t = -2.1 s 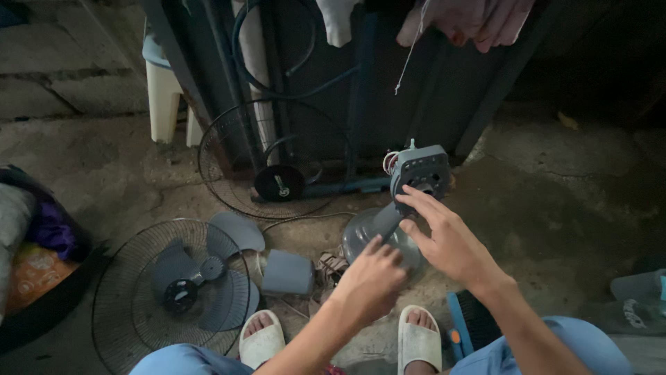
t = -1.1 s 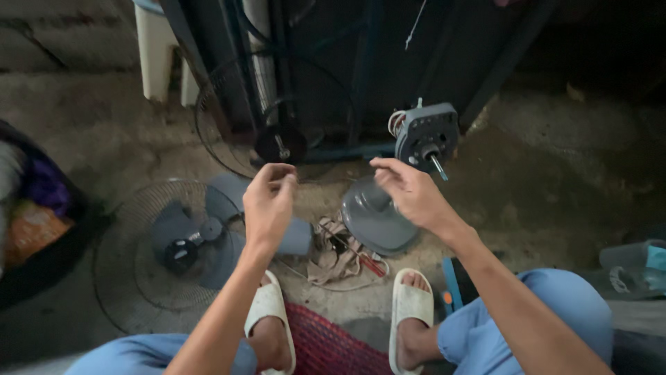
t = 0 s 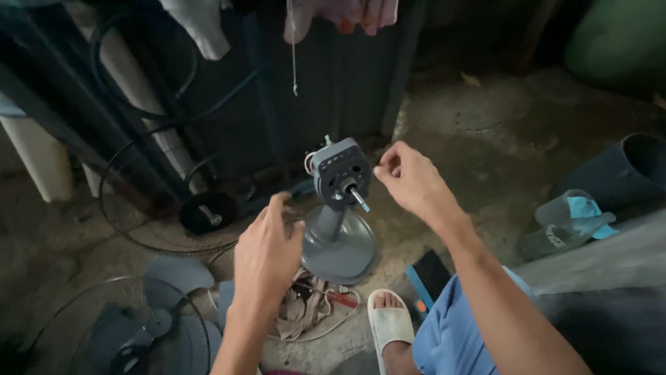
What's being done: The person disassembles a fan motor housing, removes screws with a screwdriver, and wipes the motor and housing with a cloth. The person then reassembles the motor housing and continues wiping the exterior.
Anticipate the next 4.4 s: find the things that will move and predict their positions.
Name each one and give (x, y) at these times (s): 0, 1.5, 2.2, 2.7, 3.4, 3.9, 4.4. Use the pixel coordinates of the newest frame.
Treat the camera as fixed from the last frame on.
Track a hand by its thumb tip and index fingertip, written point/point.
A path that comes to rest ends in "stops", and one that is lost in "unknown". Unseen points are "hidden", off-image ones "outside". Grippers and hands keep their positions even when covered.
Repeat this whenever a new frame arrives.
grey fan motor housing with stand: (341, 177) (340, 185) (413, 93) (550, 46) (364, 292) (319, 318) (328, 310)
left hand: (302, 224)/(286, 196) (355, 240)/(326, 215) (359, 183)/(348, 140) (392, 176)/(395, 95) outside outside/(252, 361) (288, 242)/(328, 267)
right hand: (377, 169)/(385, 161) (341, 180)/(345, 154) (448, 62)/(443, 66) (595, 29)/(556, 49) (406, 275)/(389, 268) (344, 288)/(343, 295) (354, 288)/(353, 292)

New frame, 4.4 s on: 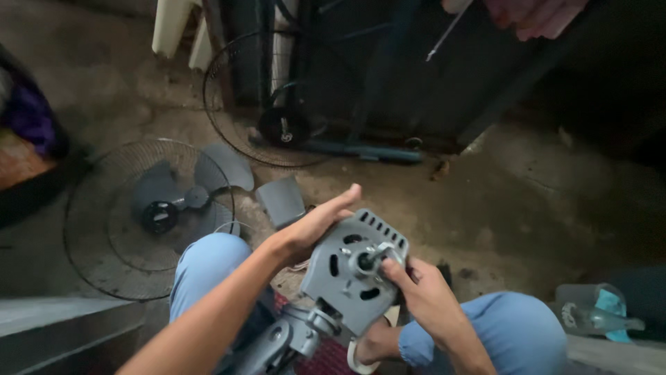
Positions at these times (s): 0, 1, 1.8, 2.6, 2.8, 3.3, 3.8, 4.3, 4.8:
grey fan motor housing with stand: (356, 271) (342, 276) (367, 270) (379, 275) (386, 276) (382, 301) (391, 300) (384, 302) (365, 322)
small silver screw: (346, 252) hidden (451, 181) (431, 219) (439, 224) (438, 245) (442, 246) (437, 241) (427, 256)
left hand: (356, 190)/(374, 234) (359, 198)/(369, 234) (357, 191)/(384, 229) (333, 191)/(385, 243) (331, 190)/(373, 243) (361, 269)/(371, 281) (373, 302)/(376, 279) (335, 259)/(351, 254) (316, 348)/(311, 304)
right hand: (388, 265)/(380, 269) (353, 264)/(368, 250) (444, 184)/(435, 180) (435, 216)/(427, 214) (446, 220)/(432, 219) (444, 242)/(430, 241) (446, 245)/(435, 247) (441, 238)/(430, 245) (429, 254)/(417, 258)

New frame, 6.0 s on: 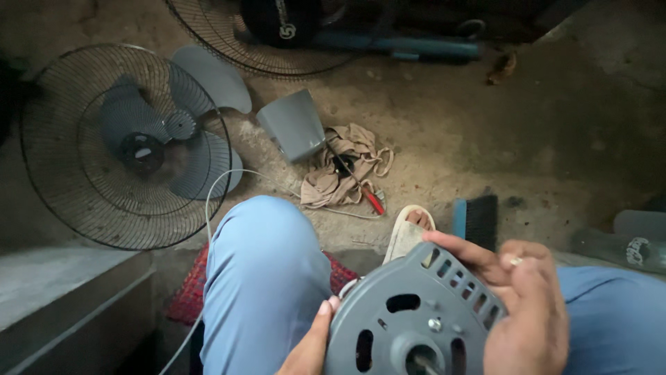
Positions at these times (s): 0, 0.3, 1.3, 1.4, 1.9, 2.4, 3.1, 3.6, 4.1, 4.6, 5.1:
grey fan motor housing with stand: (414, 323) (423, 327) (423, 326) (421, 326) (389, 314) (370, 317) (368, 319) (363, 320) stops
small silver screw: (515, 261) (528, 256) (522, 252) (511, 253) (441, 286) (357, 326) hidden hidden hidden hidden hidden
left hand: (326, 333)/(327, 298) (320, 321)/(318, 287) (305, 321)/(305, 293) (313, 336)/(314, 308) (326, 353)/(329, 324) (330, 354)/(328, 325) (329, 352)/(325, 323) stops
right hand: (526, 259)/(505, 255) (535, 258)/(515, 254) (529, 260)/(510, 250) (519, 255)/(500, 250) (427, 334)/(404, 316) (387, 337)/(368, 326) (382, 333)/(361, 319) (370, 337)/(353, 324) (368, 346)/(349, 328) (374, 347)/(357, 333) (372, 344)/(351, 327)

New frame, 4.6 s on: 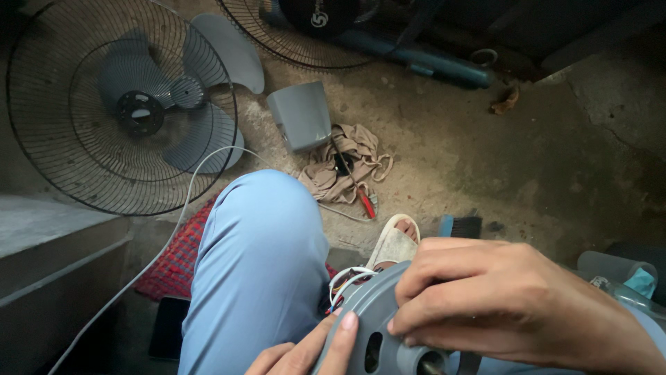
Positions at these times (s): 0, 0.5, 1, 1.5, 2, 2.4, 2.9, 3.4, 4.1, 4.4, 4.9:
grey fan motor housing with stand: (381, 321) (380, 322) (378, 322) (378, 320) (381, 317) (384, 317) (406, 326) (410, 319) (407, 325) (392, 324) (383, 321)
left hand: (340, 347)/(341, 317) (340, 347)/(341, 317) (339, 349)/(340, 313) (338, 349)/(339, 313) (336, 349)/(341, 310) (332, 353)/(340, 311) (323, 346)/(329, 317) (307, 345)/(309, 330) (311, 344)/(314, 327) (323, 346)/(326, 325) (329, 348)/(334, 316)
right hand: (418, 352)/(401, 335) (416, 349)/(398, 329) (412, 344)/(391, 317) (406, 339)/(394, 318) (411, 335)/(399, 314) (428, 343)/(405, 332) (449, 293)/(439, 276) (427, 201)/(414, 209) (471, 236)/(461, 215) (455, 329)/(427, 299) (414, 344)/(409, 325)

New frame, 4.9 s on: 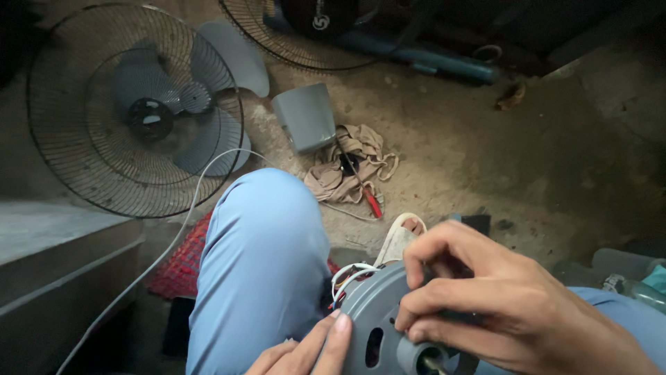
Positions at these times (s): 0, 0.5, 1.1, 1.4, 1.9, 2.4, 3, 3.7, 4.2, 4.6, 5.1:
right hand: (413, 341)/(407, 322) (400, 330)/(400, 314) (395, 324)/(409, 317) (399, 329)/(399, 311) (418, 336)/(399, 321) (414, 338)/(390, 318) (416, 340)/(392, 323) (409, 337)/(393, 315) (411, 338)/(394, 318) stops

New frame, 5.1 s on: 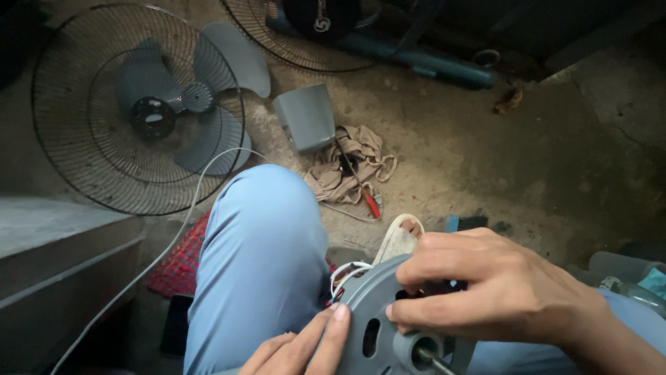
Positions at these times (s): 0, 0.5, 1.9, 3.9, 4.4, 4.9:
grey fan motor housing with stand: (385, 318) (384, 318) (382, 319) hidden (383, 302) (380, 311)
red-handled screwdriver: (362, 187) (362, 187) (362, 187) (363, 176) (424, 139) outside
left hand: (329, 341)/(333, 307) (326, 342)/(332, 309) (316, 345)/(329, 308) unknown
right hand: (409, 335)/(393, 314) (412, 327)/(394, 307) (413, 331)/(399, 315) (375, 205)/(379, 191) (443, 148)/(445, 139) outside

